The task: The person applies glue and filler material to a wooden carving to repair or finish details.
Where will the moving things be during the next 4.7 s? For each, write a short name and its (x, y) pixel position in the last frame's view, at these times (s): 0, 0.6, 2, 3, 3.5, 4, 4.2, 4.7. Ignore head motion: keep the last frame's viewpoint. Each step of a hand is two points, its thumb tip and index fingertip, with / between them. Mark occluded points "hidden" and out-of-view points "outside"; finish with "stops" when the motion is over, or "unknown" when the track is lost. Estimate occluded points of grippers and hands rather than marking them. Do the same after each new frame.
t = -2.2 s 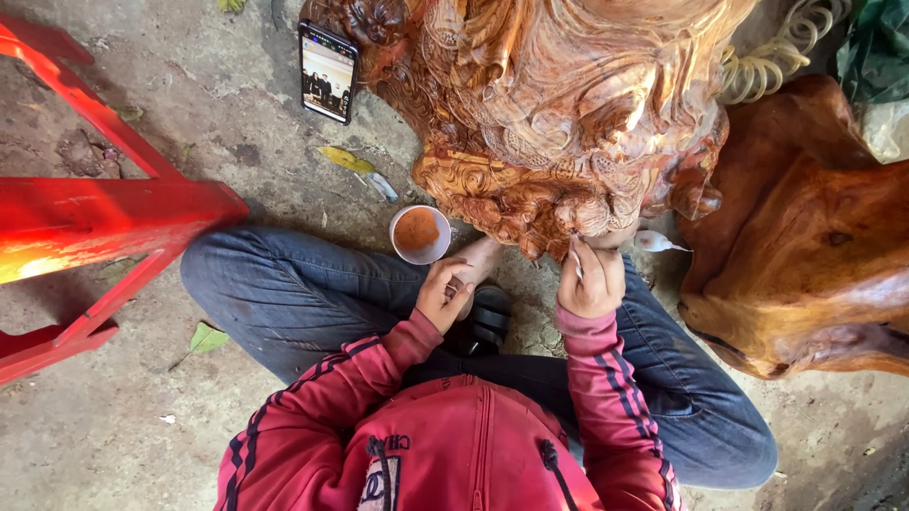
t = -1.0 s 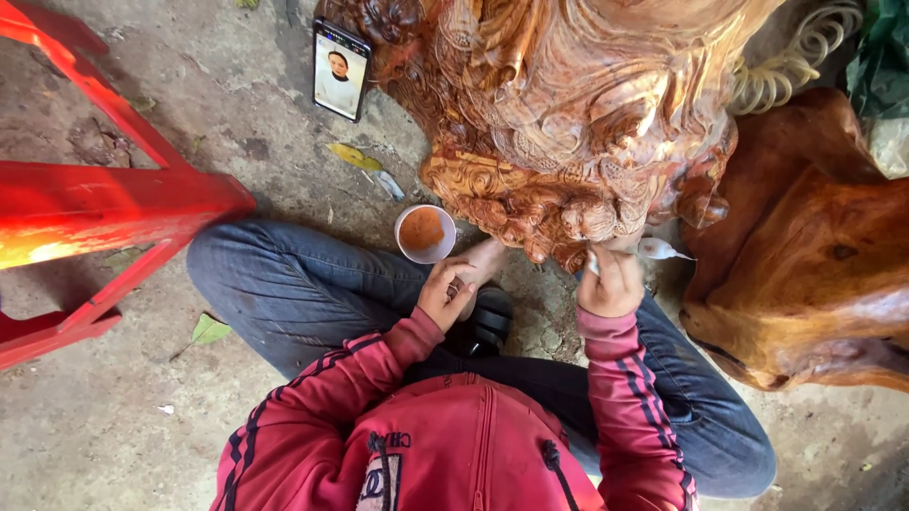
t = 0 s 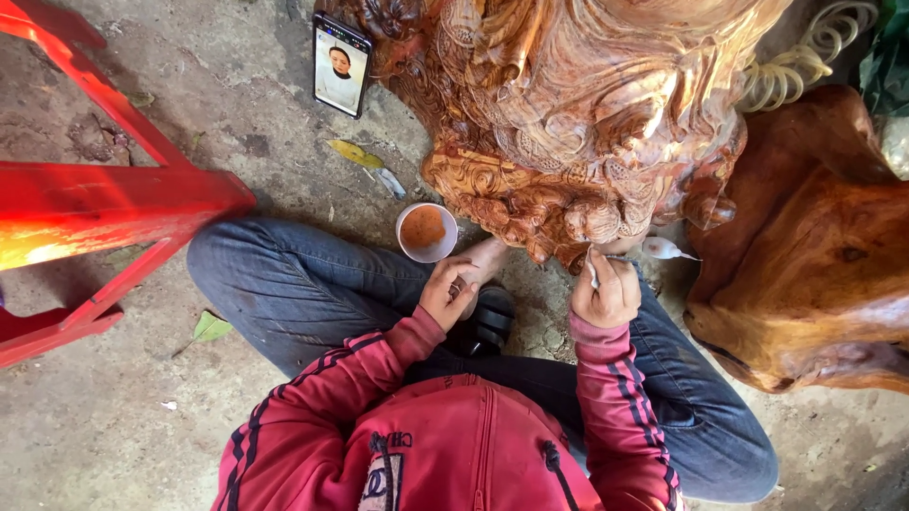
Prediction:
small folded piece of sandpaper: (592, 273) (593, 266) (576, 260) (577, 253) (581, 254) (564, 264) (530, 283) (541, 241)
left hand: (473, 285)/(475, 269) (473, 284)/(475, 269) (474, 286)/(476, 269) (474, 286)/(477, 270) (476, 288)/(477, 272) (491, 291)/(494, 275) (539, 310)/(526, 265) (555, 245)/(557, 230)
right hand: (590, 254)/(591, 249) (592, 244)/(592, 239) (578, 244)/(576, 231) (574, 238)/(575, 231) (579, 239)/(579, 226) (561, 251)/(560, 242) (534, 271)/(539, 258) (554, 269)/(567, 251)

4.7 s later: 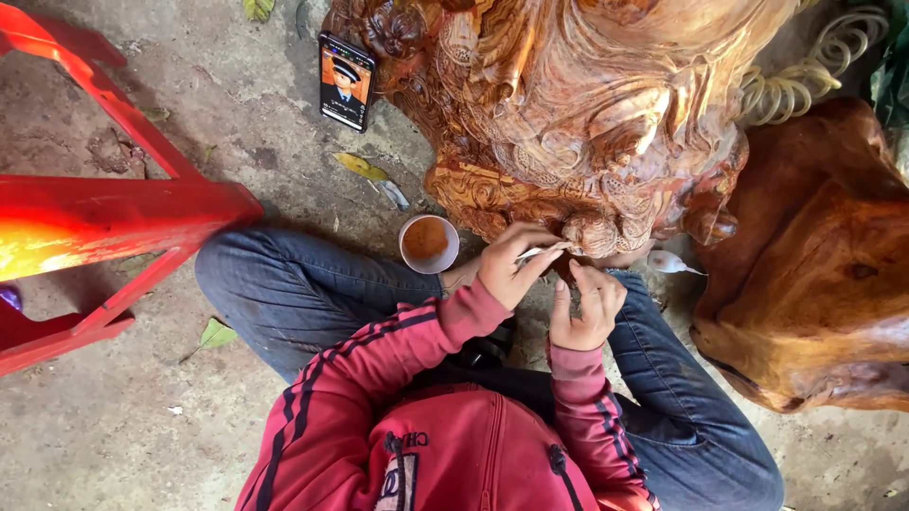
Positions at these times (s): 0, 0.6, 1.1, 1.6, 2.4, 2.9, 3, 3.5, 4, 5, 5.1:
small folded piece of sandpaper: (544, 250) (560, 271) (567, 264) (563, 271) (567, 267) (544, 240) (545, 230) (542, 245) (541, 239) (539, 231) (544, 215)
left hand: (557, 254)/(559, 239) (568, 270)/(567, 255) (570, 252)/(584, 244) (570, 275)/(575, 248) (577, 279)/(579, 246) (568, 243)/(559, 240) (567, 233)/(557, 231) (558, 246)/(548, 239) (563, 233)/(567, 226) (562, 228)/(562, 210) (567, 211)/(570, 196)
right hand: (557, 278)/(570, 260) (554, 271)/(554, 265) (554, 269)/(554, 264) (555, 267)/(555, 264) (555, 266)/(553, 264) (553, 264)/(552, 257) (554, 264)/(551, 258) (551, 270)/(550, 261) (553, 269)/(558, 264) (541, 268)/(555, 275) (545, 265)/(552, 273)

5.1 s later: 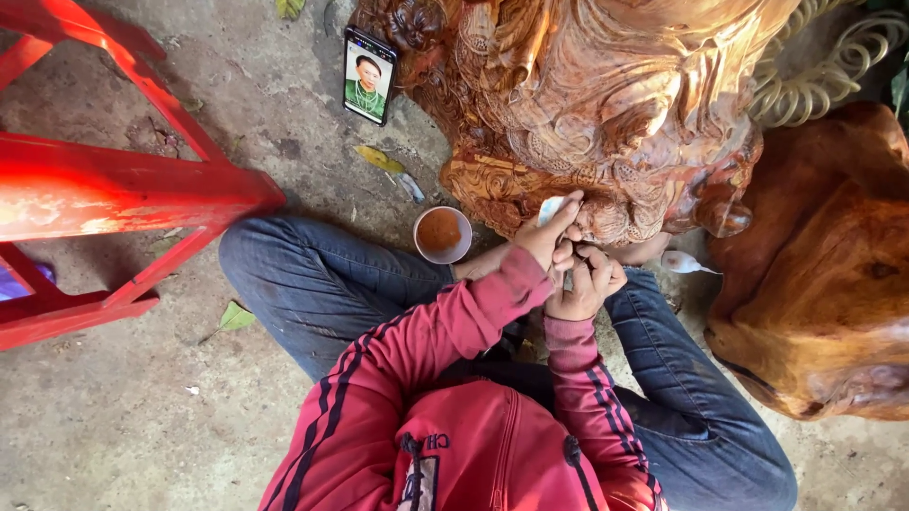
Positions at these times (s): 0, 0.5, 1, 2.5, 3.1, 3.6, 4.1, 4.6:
small folded piece of sandpaper: (551, 210) (551, 222) (543, 231) hidden hidden hidden hidden hidden
left hand: (573, 206)/(576, 193) (568, 214)/(574, 205) (559, 225)/(557, 229) (560, 225)/(581, 198) (557, 228)/(583, 208) (560, 221)/(584, 201) (561, 228)/(587, 204) (552, 245)/(577, 220)
right hand: (551, 256)/(558, 265) (547, 263)/(564, 272) (548, 268)/(558, 264) (560, 259)/(554, 262) (567, 259)/(555, 258) (571, 269)/(558, 279) stops

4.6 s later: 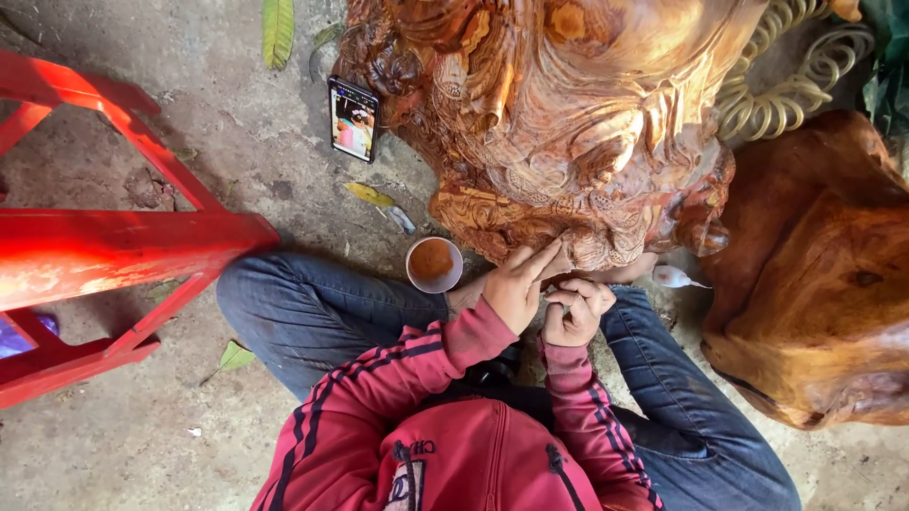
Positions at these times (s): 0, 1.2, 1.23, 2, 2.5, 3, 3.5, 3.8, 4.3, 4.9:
small folded piece of sandpaper: hidden (521, 243) (523, 243) (552, 252) (549, 246) (556, 247) (546, 250) (551, 257) (544, 251) (529, 256)
left hand: (538, 269)/(560, 243) (526, 241)/(538, 223) (534, 241)/(543, 224) (549, 244)/(564, 240) (551, 235)/(562, 229) (549, 234)/(570, 228) (546, 235)/(558, 228) (523, 231)/(550, 224) (543, 239)/(553, 232) (538, 256)/(540, 252)

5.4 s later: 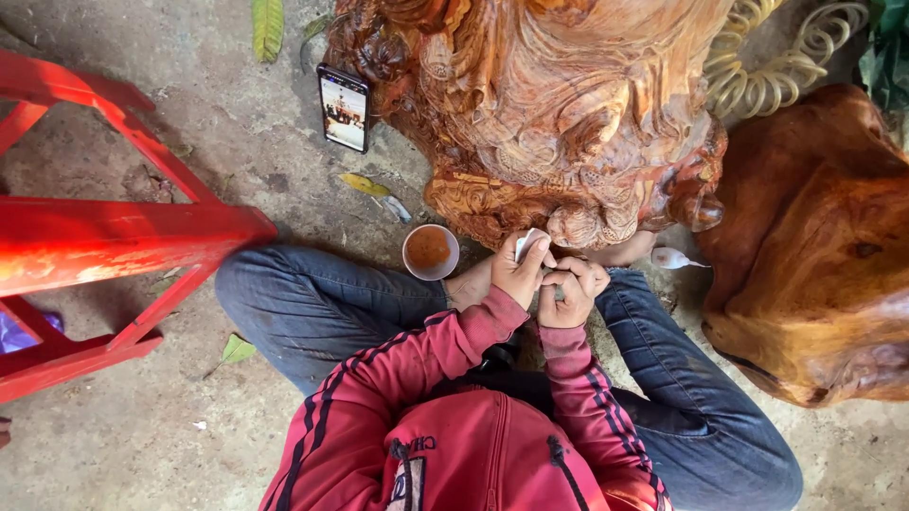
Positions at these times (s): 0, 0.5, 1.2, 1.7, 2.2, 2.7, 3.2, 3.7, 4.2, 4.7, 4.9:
small folded piece of sandpaper: (533, 246) (534, 248) (535, 247) (536, 247) (528, 237) (539, 251) (531, 248) (554, 251) (543, 246) (541, 244) (548, 247)
left hand: (544, 241)/(545, 239) (546, 244)/(546, 241) (547, 239)/(545, 240) (549, 242)/(549, 244) (540, 232)/(540, 235) (550, 247)/(547, 252) (544, 244)/(541, 243) (558, 256)/(561, 198) (549, 250)/(559, 200) (548, 241)/(559, 197) (555, 248)/(559, 198)

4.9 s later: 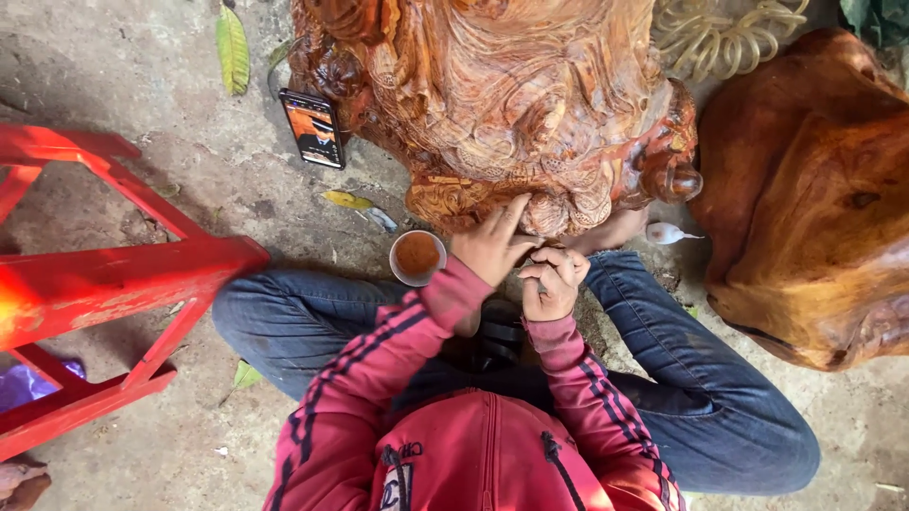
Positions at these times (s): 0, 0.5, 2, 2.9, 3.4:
small folded piece of sandpaper: (527, 241) (528, 241) (598, 239) (591, 238) (597, 225)
left hand: (536, 241)/(529, 191) (539, 246)/(528, 194) (508, 300)/(510, 262) (510, 302)/(514, 269) (509, 305)/(515, 270)
right hand: (529, 268)/(518, 277) (529, 269)/(515, 279) (575, 226)/(578, 231) (561, 229)/(574, 234) (579, 215)/(581, 227)

